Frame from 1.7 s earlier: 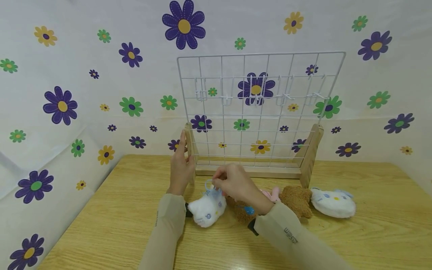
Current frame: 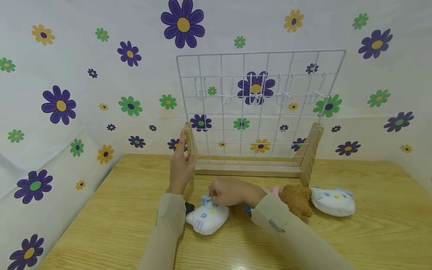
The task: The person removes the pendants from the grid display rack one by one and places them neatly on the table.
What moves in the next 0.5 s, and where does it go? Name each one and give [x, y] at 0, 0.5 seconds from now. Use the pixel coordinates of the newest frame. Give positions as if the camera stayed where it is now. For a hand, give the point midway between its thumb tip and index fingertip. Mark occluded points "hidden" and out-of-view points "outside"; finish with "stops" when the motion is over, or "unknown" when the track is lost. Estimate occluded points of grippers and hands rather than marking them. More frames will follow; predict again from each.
white plush cat pendant with blue bow: [208, 217] [216, 205]
right hand: [216, 197] [231, 184]

